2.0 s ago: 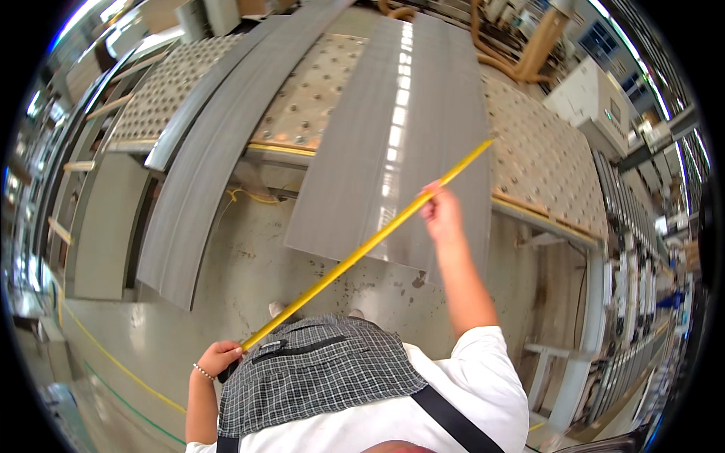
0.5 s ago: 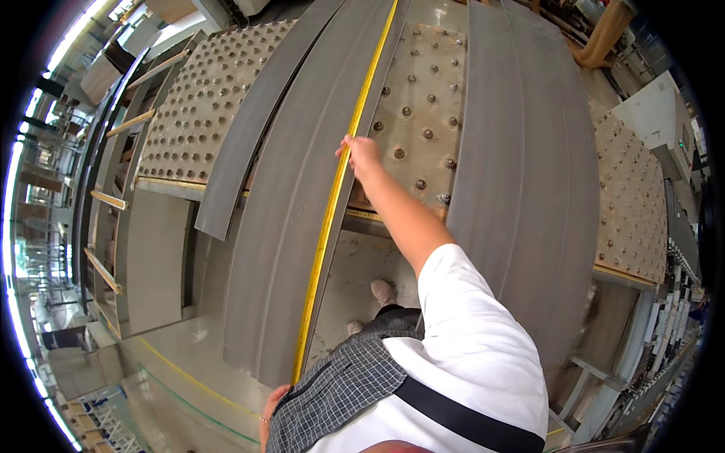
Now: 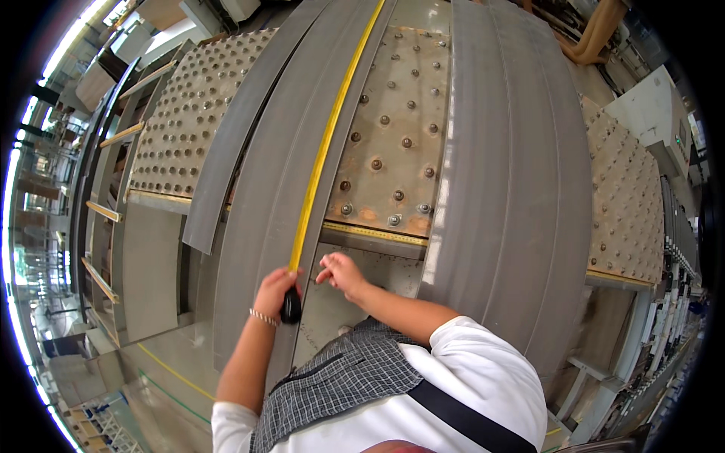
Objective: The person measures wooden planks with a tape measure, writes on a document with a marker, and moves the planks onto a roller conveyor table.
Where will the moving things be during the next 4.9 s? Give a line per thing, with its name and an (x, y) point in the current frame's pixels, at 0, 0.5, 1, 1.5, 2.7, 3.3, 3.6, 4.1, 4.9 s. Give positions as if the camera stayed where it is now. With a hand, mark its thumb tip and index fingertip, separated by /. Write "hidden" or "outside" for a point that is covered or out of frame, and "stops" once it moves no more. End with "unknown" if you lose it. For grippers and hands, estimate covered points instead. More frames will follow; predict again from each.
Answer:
yellow tape measure with black case: (291, 306) (290, 303) (259, 387) (252, 408) (252, 398) (253, 385) (250, 378) (242, 385) (236, 382)
long gray wooden plank: (325, 142) (325, 142) (325, 142) (330, 215) (313, 213) (306, 215) (306, 217) (304, 223) (313, 226)
left hand: (293, 274)/(300, 274) (292, 271)/(301, 271) (257, 365)/(265, 367) (252, 389)/(258, 395) (248, 381)/(246, 374) (250, 365)/(254, 365) (246, 357)/(251, 357) (237, 364)/(242, 363) (231, 369)/(236, 369)
right hand: (326, 255)/(322, 262) (308, 290)/(309, 295) (304, 289)/(314, 290) (306, 280)/(315, 282) (306, 284)/(314, 285) (304, 288)/(313, 287) (303, 288)/(313, 287) (306, 284)/(316, 283) (312, 269)/(322, 271)

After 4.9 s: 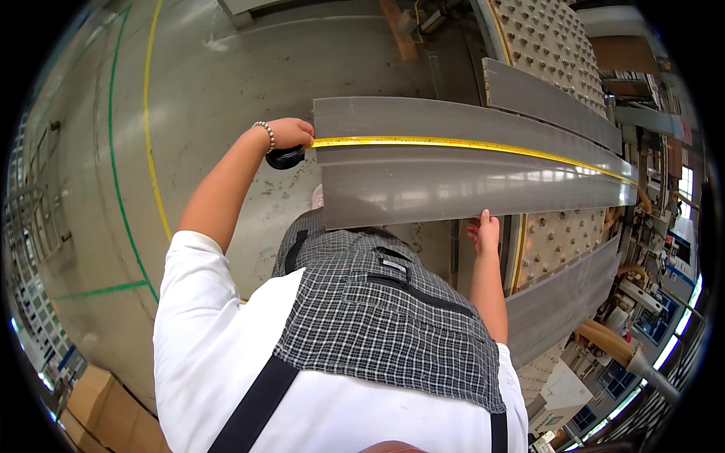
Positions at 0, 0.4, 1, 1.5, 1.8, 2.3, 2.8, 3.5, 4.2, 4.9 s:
yellow tape measure with black case: (285, 156) (283, 158) (322, 175) (382, 172) (399, 176) (403, 170) (418, 104) (520, 107) (483, 67) (434, 46)
long gray wooden plank: (504, 189) (504, 188) (520, 191) (523, 185) stops
left hand: (309, 142)/(309, 147) (308, 143)/(306, 148) (356, 165)/(358, 170) (417, 160)/(421, 163) (432, 170)/(433, 175) (436, 168)/(435, 174) (448, 100)/(447, 107) (533, 109)/(532, 114) (505, 67)/(499, 75) (459, 53)/(464, 62)
right hand: (485, 209)/(479, 214) (485, 209)/(478, 215) (476, 207)/(472, 213) (461, 220)/(458, 224) (446, 256)/(445, 259) (422, 262)/(418, 263) (366, 267)/(365, 267) (283, 259)/(281, 260) (262, 229)/(262, 239) (271, 217)/(275, 228)

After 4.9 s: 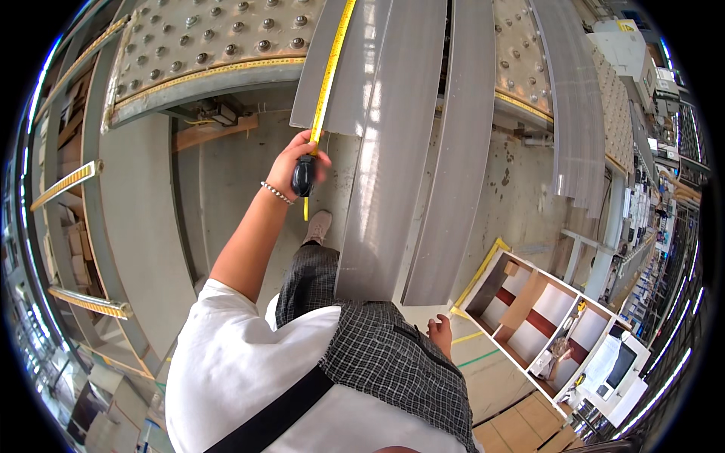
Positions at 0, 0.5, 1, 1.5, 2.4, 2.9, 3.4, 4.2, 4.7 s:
yellow tape measure with black case: (304, 176) (295, 175) (296, 174) (297, 175) (384, 181) (457, 317) (456, 307) (501, 316) (519, 325)
long gray wooden plank: (406, 79) (406, 79) (406, 79) (406, 79) (406, 79) (406, 79) (406, 79) (380, 180) (373, 188)
left hand: (312, 144)/(322, 134) (307, 143)/(317, 134) (307, 143)/(318, 133) (307, 144)/(318, 134) (396, 138)/(404, 133) (453, 294)/(457, 292) (404, 307)/(410, 308) (396, 325)/(396, 324) (402, 328)/(403, 326)
right hand: (431, 322)/(437, 317) (425, 327)/(433, 322) (423, 329)/(431, 324) (421, 327)/(429, 322) (448, 301)/(456, 293) (456, 333)/(467, 292) (453, 320)/(448, 300) (497, 324)/(493, 305) (515, 334)/(513, 314)

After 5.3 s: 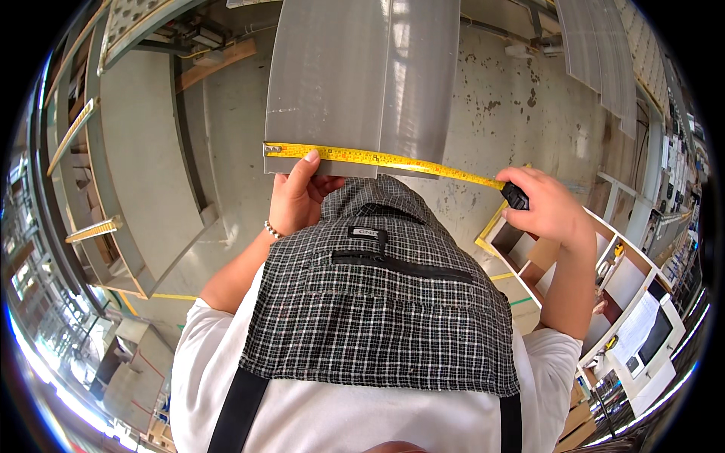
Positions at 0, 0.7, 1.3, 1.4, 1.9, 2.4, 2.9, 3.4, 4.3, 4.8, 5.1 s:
yellow tape measure with black case: (514, 196) (512, 193) (512, 190) (511, 191) (503, 203) (502, 200) (500, 181) (525, 195) (519, 209) stops
long gray wooden plank: (424, 62) (424, 62) (424, 62) (424, 62) (424, 62) (424, 62) (424, 62) (424, 62) (413, 87) stops
left hand: (310, 152)/(324, 148) (311, 155)/(325, 149) (313, 157)/(325, 152) (312, 157)/(325, 150) (311, 157)/(326, 151) (311, 157)/(324, 151) (299, 140)/(328, 133) (346, 138)/(352, 139) (347, 163)/(354, 163) (342, 164)/(351, 163) (341, 166)/(350, 161)
right hand: (511, 213)/(506, 182) (509, 210)/(504, 178) (509, 206)/(503, 175) (509, 205)/(504, 174) (499, 213)/(500, 183) (498, 207)/(500, 178) (492, 190)/(498, 161) (517, 205)/(521, 181) (518, 220)/(514, 195) (513, 218)/(511, 193) (514, 215)/(511, 188)

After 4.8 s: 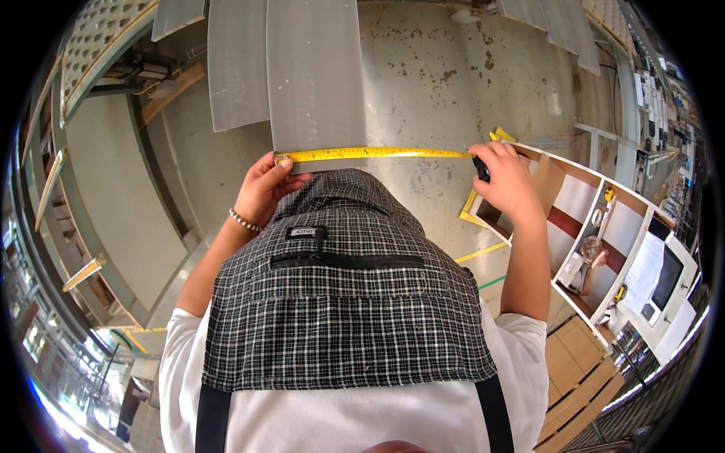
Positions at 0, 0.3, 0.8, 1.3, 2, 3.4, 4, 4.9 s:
yellow tape measure with black case: (480, 168) (480, 164) (489, 164) (487, 167) (487, 169) (351, 93) (282, 62) (254, 30)
long gray wooden plank: (315, 62) (312, 63) (312, 64) (311, 63) (311, 63) outside stops
left hand: (286, 160)/(296, 157) (285, 163)/(295, 156) (289, 167)/(298, 151) (285, 160)/(295, 151) (285, 161)/(295, 151) (177, 25)/(185, 23) (158, 99)/(163, 94) (135, 108)/(143, 95)
right hand: (484, 179)/(475, 152) (484, 175)/(474, 147) (493, 176)/(480, 148) (492, 179)/(480, 151) (490, 179)/(479, 152) (344, 110)/(347, 78) (274, 77)/(280, 48) (300, 54)/(294, 31)

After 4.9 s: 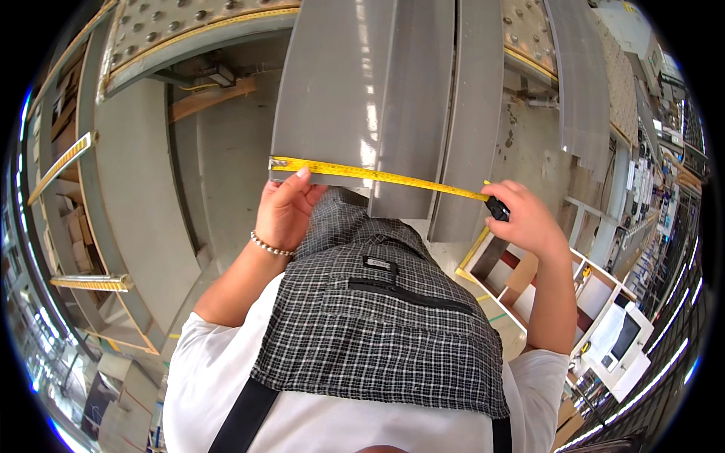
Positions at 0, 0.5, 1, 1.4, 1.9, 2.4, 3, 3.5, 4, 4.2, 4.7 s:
yellow tape measure with black case: (496, 208) (491, 207) (490, 208) (480, 209) (491, 246) (530, 308) (558, 291) hidden hidden hidden hidden
long gray wooden plank: (478, 62) (478, 62) (478, 62) (478, 62) (478, 62) (478, 62) (478, 62) (478, 62) (478, 62) (483, 37) (501, 52)
shorter gray wooden plank: (336, 62) (339, 65) (336, 67) (346, 7) outside outside outside stops
left hand: (300, 170)/(308, 156) (295, 171)/(305, 156) (295, 170)/(305, 156) (288, 160)/(292, 152) (301, 74)/(309, 71) (322, 80)/(312, 80) (578, 138)/(574, 128) (576, 192)/(574, 187) (443, 230)/(428, 232) (412, 225)/(399, 223) (422, 283)/(412, 279)
right hand: (494, 220)/(489, 194) (487, 219)/(482, 193) (486, 220)/(482, 193) (470, 222)/(472, 193) (490, 245)/(490, 214) (544, 307)/(542, 295) (566, 292)/(562, 287) (581, 282)/(580, 285) (575, 224)/(581, 217) (570, 203)/(573, 196) (515, 73)/(504, 72)

